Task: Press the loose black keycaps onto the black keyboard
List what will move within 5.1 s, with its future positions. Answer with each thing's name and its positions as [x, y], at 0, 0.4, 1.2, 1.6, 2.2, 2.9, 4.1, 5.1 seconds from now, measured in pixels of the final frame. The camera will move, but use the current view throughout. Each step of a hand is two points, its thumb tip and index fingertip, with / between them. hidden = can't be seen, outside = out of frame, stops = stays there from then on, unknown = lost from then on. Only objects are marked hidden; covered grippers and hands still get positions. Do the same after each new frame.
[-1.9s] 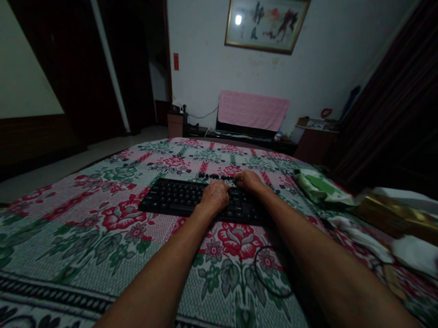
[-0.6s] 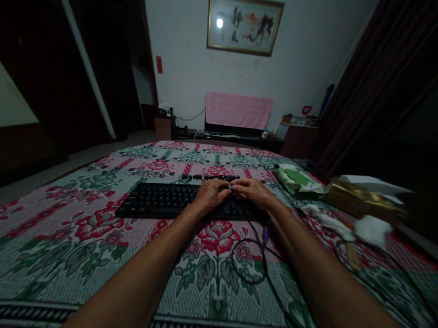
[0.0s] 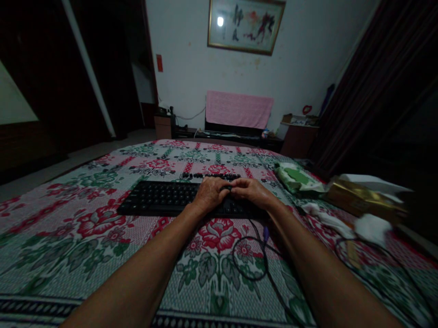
left hand: [228, 191]/[231, 185] [228, 191]/[231, 186] [228, 189]/[234, 185] [225, 189]/[230, 188] [224, 193]/[230, 192] [223, 192]/[228, 192] [223, 195]/[230, 194] [224, 196]/[230, 197]

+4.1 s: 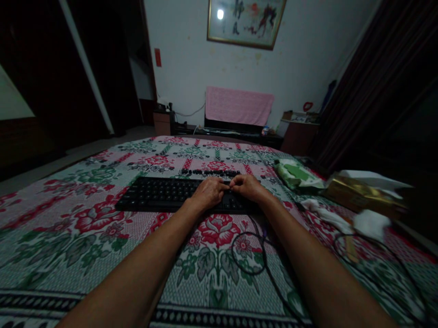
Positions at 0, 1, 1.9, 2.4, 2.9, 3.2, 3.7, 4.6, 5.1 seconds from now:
black keycap: [229, 188] [228, 186] [229, 187] [228, 186] [229, 187] [229, 186] [231, 183] [227, 176] [226, 177]
left hand: [223, 191]/[230, 190] [224, 192]/[230, 193] [222, 191]/[230, 188] [224, 191]/[232, 190] [222, 190]/[230, 185] [222, 189]/[229, 188] [223, 192]/[231, 189] [227, 175]/[229, 175] [226, 180]/[229, 172]
right hand: [233, 189]/[230, 187] [232, 187]/[231, 187] [234, 188]/[228, 186] [231, 188]/[228, 187] [234, 188]/[227, 184] [233, 186]/[229, 186] [235, 182]/[231, 184] [230, 176]/[227, 174] [228, 179]/[226, 174]

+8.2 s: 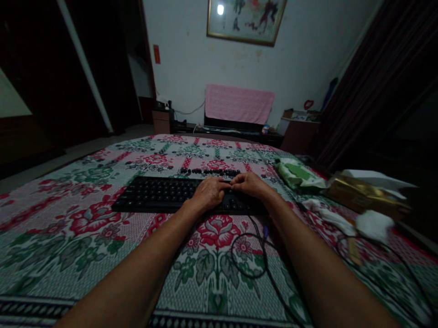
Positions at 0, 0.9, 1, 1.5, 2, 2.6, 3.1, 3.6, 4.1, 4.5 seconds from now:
left hand: [222, 190]/[232, 187] [224, 192]/[231, 190] [224, 192]/[230, 190] [224, 192]/[230, 190] [220, 190]/[230, 185] [224, 189]/[230, 185] [223, 189]/[229, 185] [221, 190]/[230, 188] [210, 194]/[215, 188] [208, 199]/[210, 190]
right hand: [233, 188]/[231, 187] [232, 187]/[231, 187] [232, 188]/[230, 188] [244, 178]/[239, 176] [250, 185]/[243, 183] [251, 192]/[243, 189] [250, 193]/[243, 190] [250, 193]/[242, 190] [250, 194]/[243, 190] [251, 196]/[247, 192]

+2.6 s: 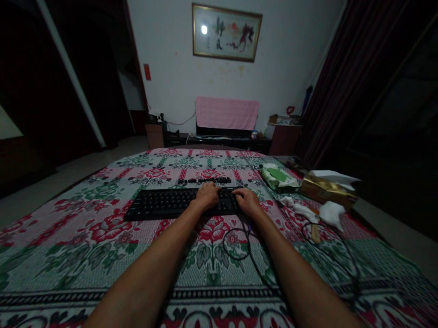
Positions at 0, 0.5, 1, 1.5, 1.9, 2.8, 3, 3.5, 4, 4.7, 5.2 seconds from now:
black keycap: hidden hidden hidden hidden hidden [228, 180] [228, 180] [228, 180] [228, 180] [216, 180] [216, 179]
left hand: [216, 194]/[221, 191] [215, 194]/[220, 190] [214, 195]/[221, 193] [204, 199]/[209, 194] [203, 204]/[204, 196] [202, 203]/[205, 195] [200, 203]/[203, 195] [207, 197]/[209, 192] stops
right hand: [238, 195]/[232, 193] [237, 196]/[231, 194] [237, 196]/[231, 194] [237, 197]/[231, 194] [238, 198]/[235, 195] [246, 196]/[243, 191] [246, 197]/[243, 192] [244, 198]/[240, 193] [241, 192]/[237, 190] [216, 181]/[214, 177] [217, 182]/[216, 182]

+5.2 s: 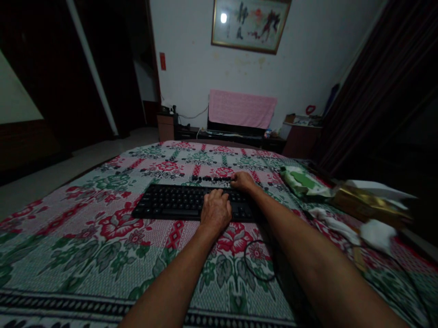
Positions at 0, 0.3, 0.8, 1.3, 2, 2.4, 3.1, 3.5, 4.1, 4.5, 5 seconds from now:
black keycap: [233, 179] [233, 180] [237, 177] [245, 190] [243, 191] stops
right hand: [234, 183]/[233, 182] [234, 184]/[234, 182] [238, 182]/[239, 181] [245, 196]/[245, 194] [246, 198]/[244, 196] [244, 196]/[242, 195] [244, 192]/[242, 195] stops

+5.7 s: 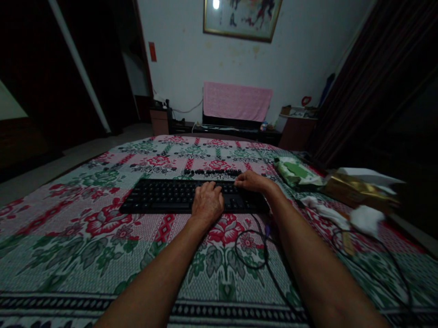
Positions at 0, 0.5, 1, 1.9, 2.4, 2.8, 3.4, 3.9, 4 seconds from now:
right hand: [236, 186]/[236, 189] [237, 185]/[238, 188] [236, 185]/[238, 188] [236, 186]/[237, 187] [235, 186]/[238, 188] [239, 181]/[239, 185] [249, 177]/[247, 180] [233, 175]/[231, 171] [232, 174]/[230, 171]

